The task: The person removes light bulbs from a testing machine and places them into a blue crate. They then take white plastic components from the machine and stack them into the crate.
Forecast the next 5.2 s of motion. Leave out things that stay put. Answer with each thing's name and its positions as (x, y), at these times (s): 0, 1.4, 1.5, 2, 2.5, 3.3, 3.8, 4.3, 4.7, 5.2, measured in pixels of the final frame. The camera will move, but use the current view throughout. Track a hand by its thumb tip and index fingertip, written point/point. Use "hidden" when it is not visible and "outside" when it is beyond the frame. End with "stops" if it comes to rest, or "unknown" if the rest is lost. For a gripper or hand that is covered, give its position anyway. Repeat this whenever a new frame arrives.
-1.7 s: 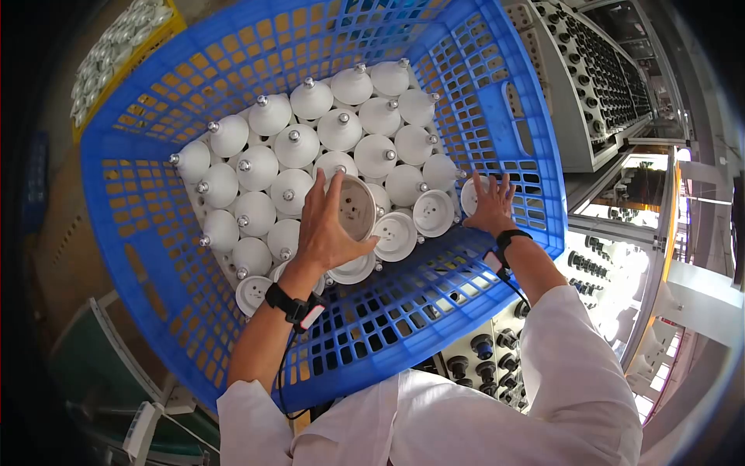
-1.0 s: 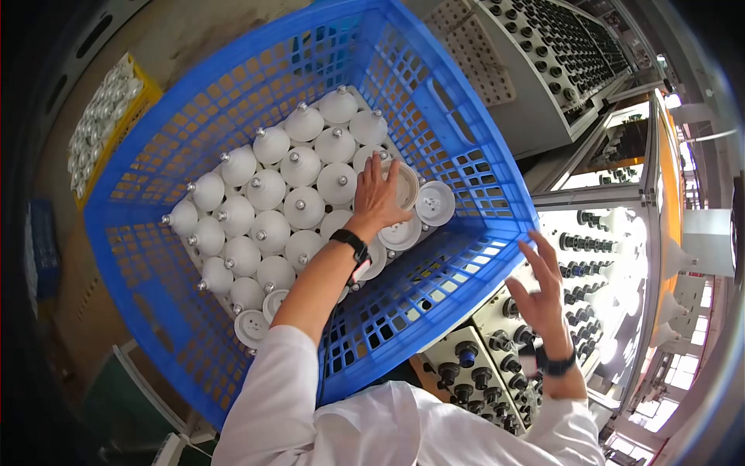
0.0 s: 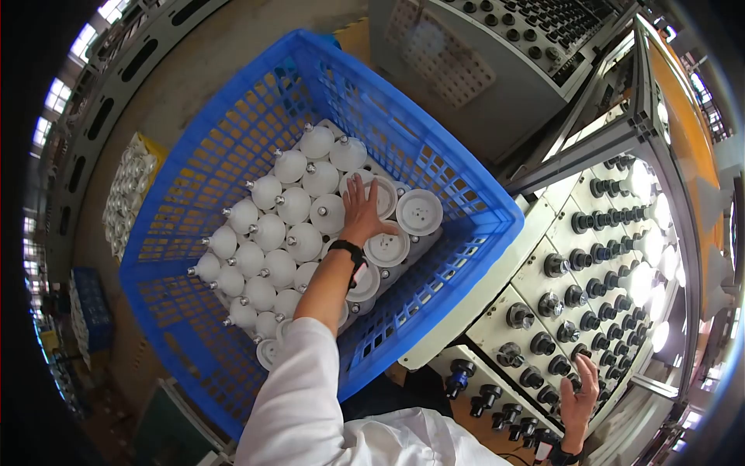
white light bulb: hidden (637, 300) (637, 300) (640, 296) (455, 321) (307, 258) (314, 254) stops
white light bulb: hidden (639, 308) (638, 306) (643, 304) (655, 322) (359, 236) (340, 227) (357, 238) (377, 252) (377, 252)
white light bulb: hidden hidden hidden hidden hidden hidden hidden hidden (659, 403) (653, 377)
left hand: (393, 231)/(371, 180) (625, 331)/(644, 279) (625, 329)/(643, 278) (634, 324)/(649, 282) (472, 366)/(452, 298) (324, 282)/(287, 244) (290, 301)/(273, 279) (282, 305)/(273, 290) (552, 390)/(573, 356) (643, 336)/(653, 302)
right hand: (564, 381)/(576, 359) (639, 315)/(646, 309) (635, 316)/(643, 312) (637, 311)/(649, 301) (650, 324)/(671, 315) (339, 281)/(309, 212) (335, 258)/(304, 216) (316, 294)/(293, 246) (601, 370)/(627, 357) (639, 369)/(653, 369)

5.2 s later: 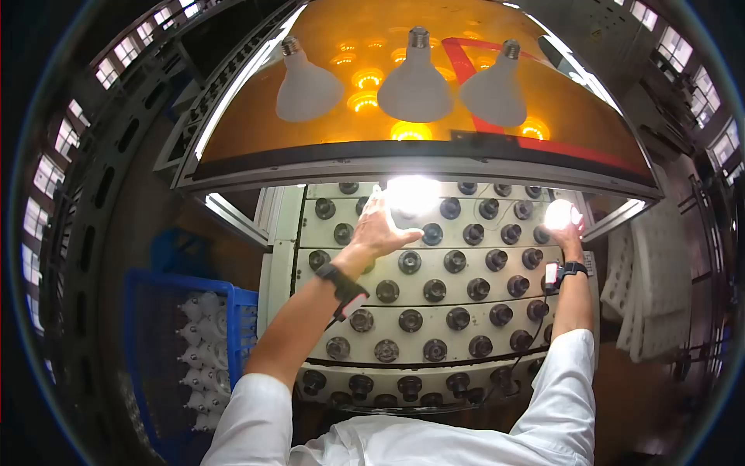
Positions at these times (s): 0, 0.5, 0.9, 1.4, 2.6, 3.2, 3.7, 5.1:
white light bulb: (411, 195) (427, 188) (418, 176) (199, 389) (234, 430) stops
white light bulb: (561, 216) (558, 214) (561, 209) (544, 199) (226, 411) (231, 400) stops
left hand: (417, 232)/(396, 196) (432, 214)/(414, 191) (432, 211)/(392, 163) (214, 401)/(181, 383) (232, 437)/(222, 438) (202, 433)/(200, 433) (243, 362)/(225, 334) (244, 408)/(189, 368)
right hand: (543, 227)/(569, 204) (552, 221)/(572, 201) (549, 220)/(567, 199) (530, 218)/(560, 185) (234, 416)/(209, 419) (188, 407)/(169, 397) (375, 294)/(383, 257) (477, 195)/(479, 168)

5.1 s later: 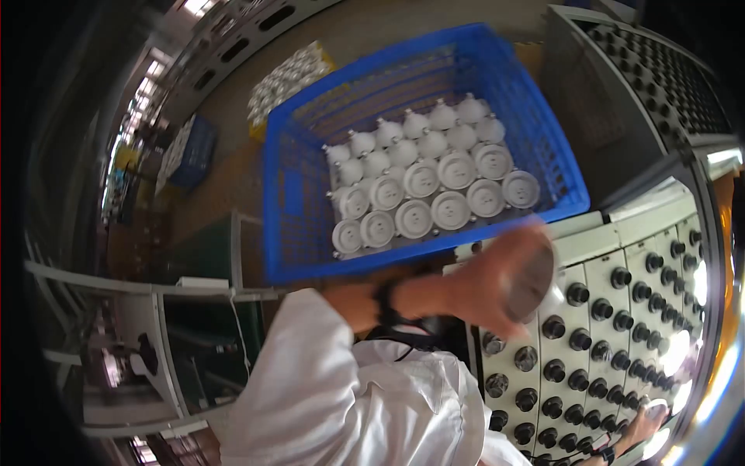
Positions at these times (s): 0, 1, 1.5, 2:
white light bulb: (530, 277) (329, 206) (327, 207) (318, 204)
white light bulb: (655, 411) (378, 156) (330, 169) (331, 178)
left hand: (517, 334)/(541, 233) (334, 225)/(326, 193) (330, 216)/(326, 205) (326, 214)/(322, 206)
right hand: (644, 408)/(661, 404) (376, 182)/(380, 127) (331, 189)/(322, 157) (336, 192)/(331, 162)

